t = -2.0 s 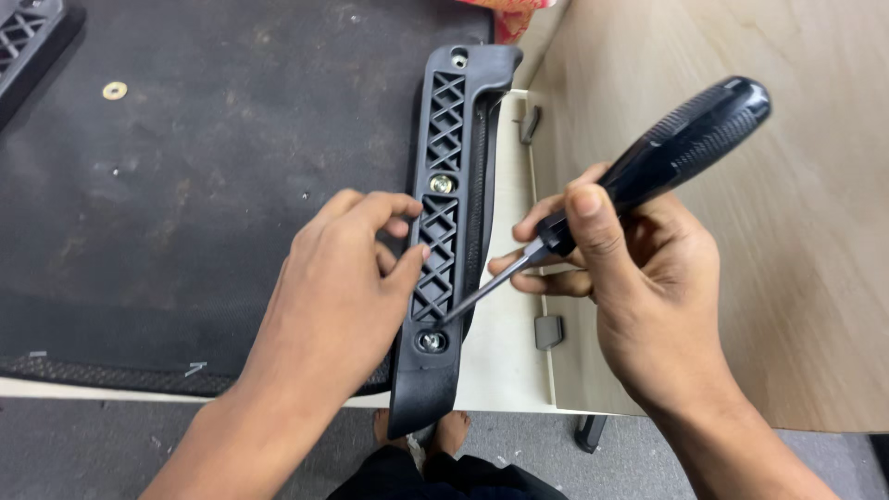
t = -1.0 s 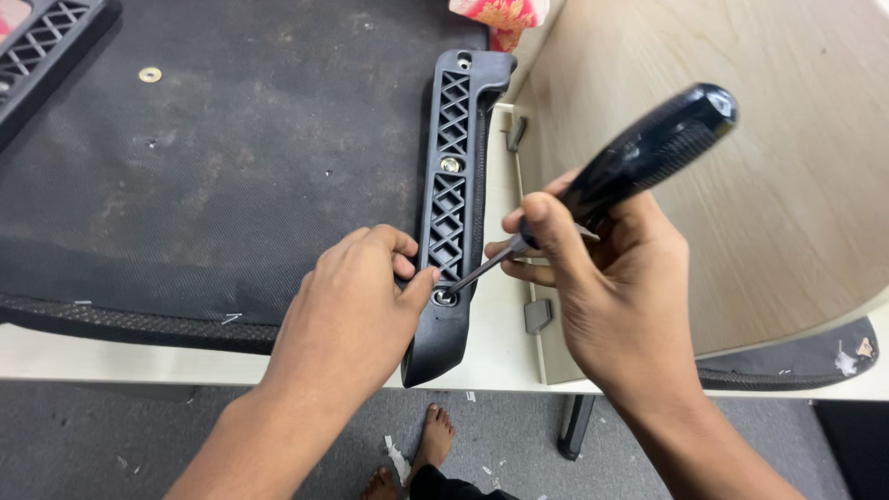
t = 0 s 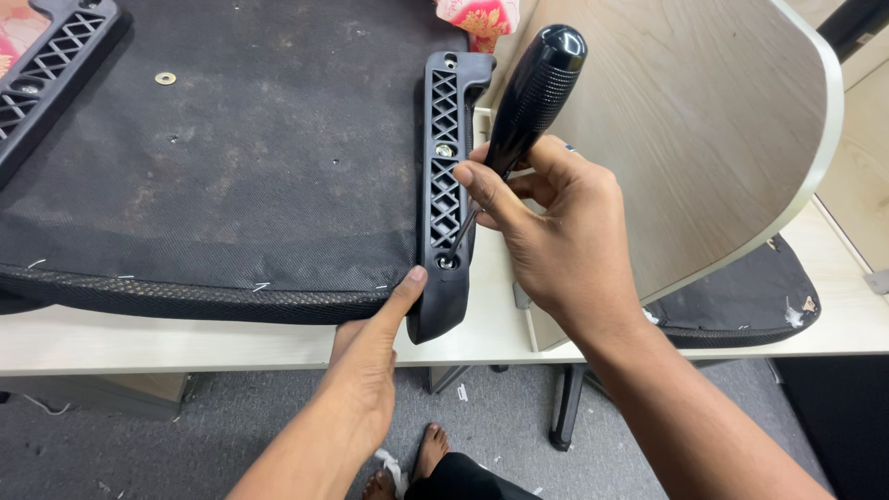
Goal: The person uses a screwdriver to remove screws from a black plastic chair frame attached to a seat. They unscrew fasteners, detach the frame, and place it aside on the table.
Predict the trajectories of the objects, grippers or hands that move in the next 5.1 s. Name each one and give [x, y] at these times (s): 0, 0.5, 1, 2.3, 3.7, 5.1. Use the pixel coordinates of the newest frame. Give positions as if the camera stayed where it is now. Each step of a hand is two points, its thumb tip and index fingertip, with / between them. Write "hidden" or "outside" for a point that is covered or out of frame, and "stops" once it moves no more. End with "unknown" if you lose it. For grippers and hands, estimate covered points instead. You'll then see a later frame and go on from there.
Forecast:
black-handled screwdriver: [508, 147] [507, 148] [484, 160] [522, 149] [562, 185] [534, 123]
left hand: [427, 272]/[430, 306] [438, 275]/[434, 302] [435, 269]/[426, 301] [428, 259]/[434, 288] [425, 251]/[435, 279] [439, 252]/[443, 285]
right hand: [465, 170]/[470, 162] [464, 185]/[465, 178] [451, 215]/[442, 197] [482, 194]/[489, 151] [507, 190]/[524, 205] [482, 153]/outside

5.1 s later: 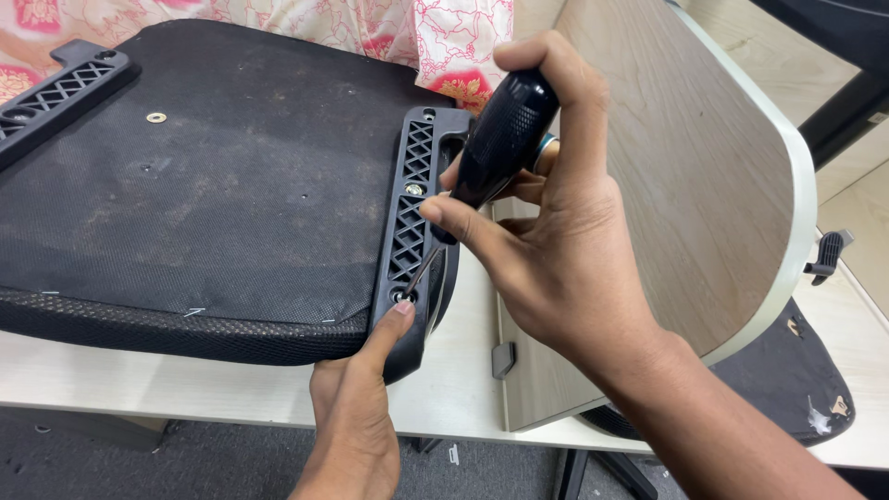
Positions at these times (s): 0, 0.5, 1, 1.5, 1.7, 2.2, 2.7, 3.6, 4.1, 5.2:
black-handled screwdriver: [475, 183] [469, 190] [467, 180] [496, 193] [494, 196] [486, 192] [481, 193] [476, 189] [460, 208] [482, 205]
right hand: [433, 208]/[512, 71] [468, 140]/[503, 40] [462, 105]/[475, 16] [520, 128]/[528, 64] [524, 144]/[531, 84] [495, 145]/[513, 69] [490, 162]/[515, 81] [460, 165]/[515, 74] [433, 110]/[450, 145] [447, 120]/[484, 151]

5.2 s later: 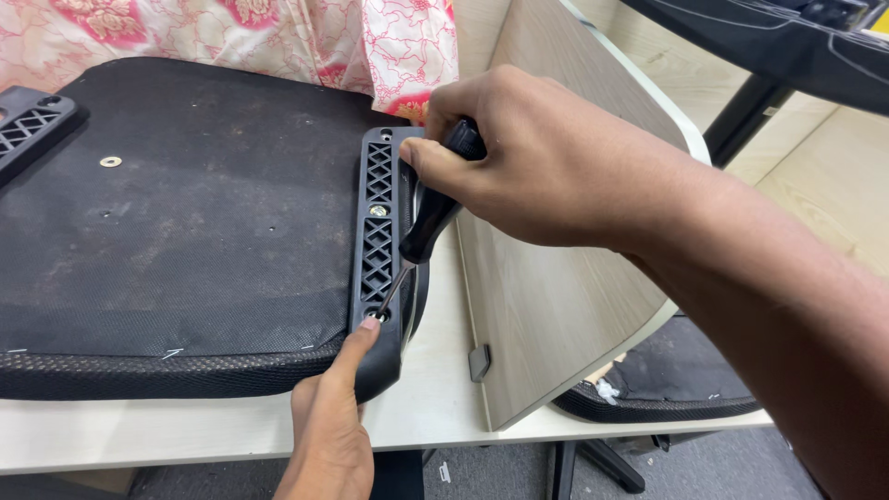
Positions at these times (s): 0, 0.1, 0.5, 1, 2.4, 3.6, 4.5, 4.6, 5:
black-handled screwdriver: [429, 219] [430, 223] [441, 227] [421, 225] [417, 193] [408, 206] [406, 226] [414, 223] [390, 226]
left hand: [370, 323]/[380, 347] [364, 324]/[378, 351] [357, 319]/[380, 348] [354, 313]/[380, 351] [337, 336]/[370, 342] [337, 331]/[363, 331] [331, 326]/[355, 322] stops
right hand: [386, 146]/[426, 170] [414, 171]/[441, 185] [435, 149]/[499, 189] [435, 193]/[442, 144] [402, 102]/[428, 135] [398, 127]/[447, 171] [378, 170]/[390, 118] [399, 149]/[456, 164] [361, 182]/[358, 111]

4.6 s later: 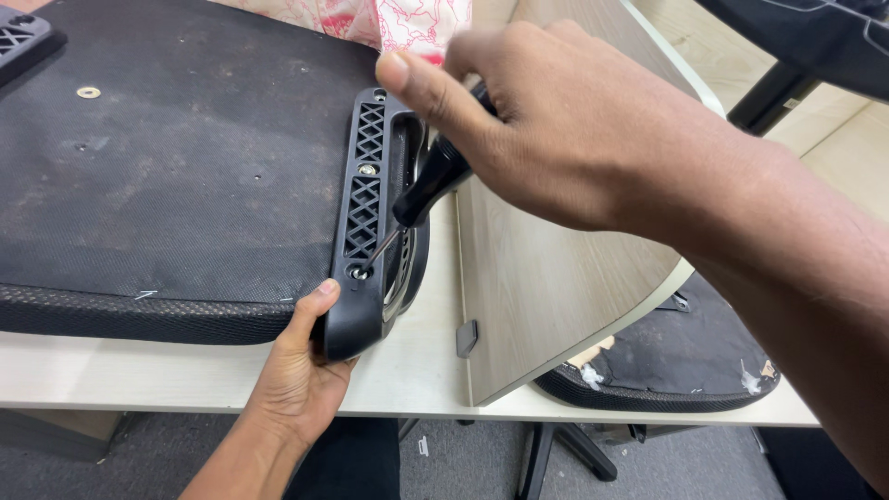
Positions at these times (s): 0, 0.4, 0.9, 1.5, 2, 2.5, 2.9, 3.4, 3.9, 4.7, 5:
black-handled screwdriver: [431, 182] [408, 176] [405, 178] [428, 189] [430, 181] [464, 185] [450, 231] [363, 247] [303, 231] [266, 197] [277, 162]
left hand: [331, 284]/[355, 283] [330, 284]/[356, 287] [333, 286]/[358, 291] [335, 285]/[357, 287] [324, 285]/[353, 291] [335, 291]/[325, 338] [367, 304]/[325, 359] [334, 188]/[351, 234] [296, 205]/[305, 203] [252, 177]/[251, 162] [258, 141]/[264, 114]
right hand: [424, 97]/[480, 123] [384, 122]/[386, 45] [407, 120]/[412, 54] [413, 140]/[425, 110] [419, 93]/[440, 62] [466, 72]/[468, 94] [446, 111]/[440, 146] [358, 158]/[361, 189] [404, 169]/[432, 205] [367, 227]/[354, 272] [377, 225]/[362, 265]

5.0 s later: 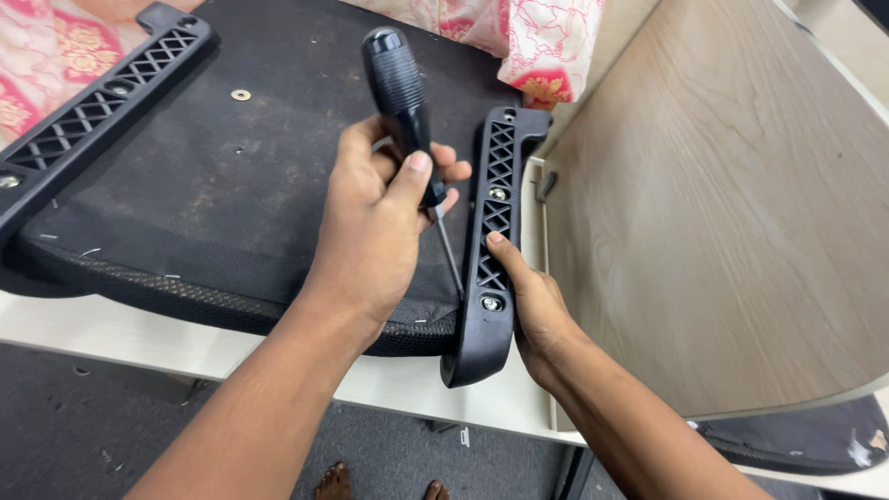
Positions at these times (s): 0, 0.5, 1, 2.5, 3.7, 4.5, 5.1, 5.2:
black-handled screwdriver: [424, 169] [470, 163] [526, 170] [491, 172] [512, 192] [530, 199] [545, 215] [539, 209]
left hand: [415, 149]/[415, 118] [467, 143]/[456, 104] [541, 185]/[512, 128] [507, 200]/[524, 181] [552, 221]/[515, 190] [576, 227]/[563, 210] [564, 254]/[543, 242] [577, 236]/[560, 218]
right hand: [494, 235]/[463, 269] [496, 237]/[467, 274] [498, 240]/[465, 279] [506, 233]/[470, 280] [502, 243]/[470, 286] [483, 252]/[478, 257] [485, 248]/[471, 246] [490, 253]/[475, 262]

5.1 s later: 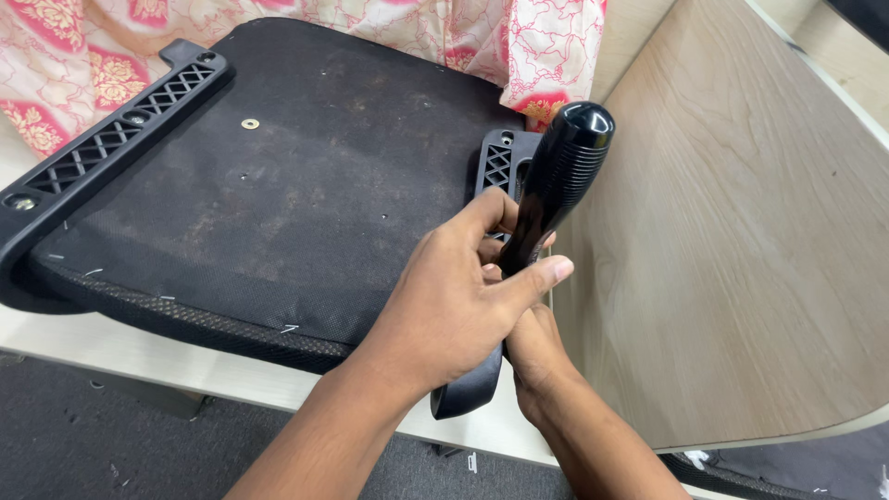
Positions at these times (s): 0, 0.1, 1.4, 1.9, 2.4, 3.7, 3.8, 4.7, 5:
black-handled screwdriver: [532, 229] [524, 224] [522, 216] [524, 211] [531, 221] [516, 224] [520, 224] [480, 203] [473, 159]
left hand: [550, 268]/[531, 256] [560, 250]/[546, 232] [551, 239]/[532, 234] [563, 219]/[562, 212] [578, 253]/[550, 251] [567, 241]/[529, 236] [571, 244]/[538, 241] [532, 222]/[518, 237] [518, 180]/[527, 186]
right hand: [479, 263]/[468, 260] [485, 267]/[472, 276] [483, 261]/[466, 272] [489, 260]/[460, 279] [477, 261]/[498, 238] [485, 263]/[479, 247] [482, 257]/[474, 256] [482, 274]/[469, 298] [489, 258]/[462, 301]

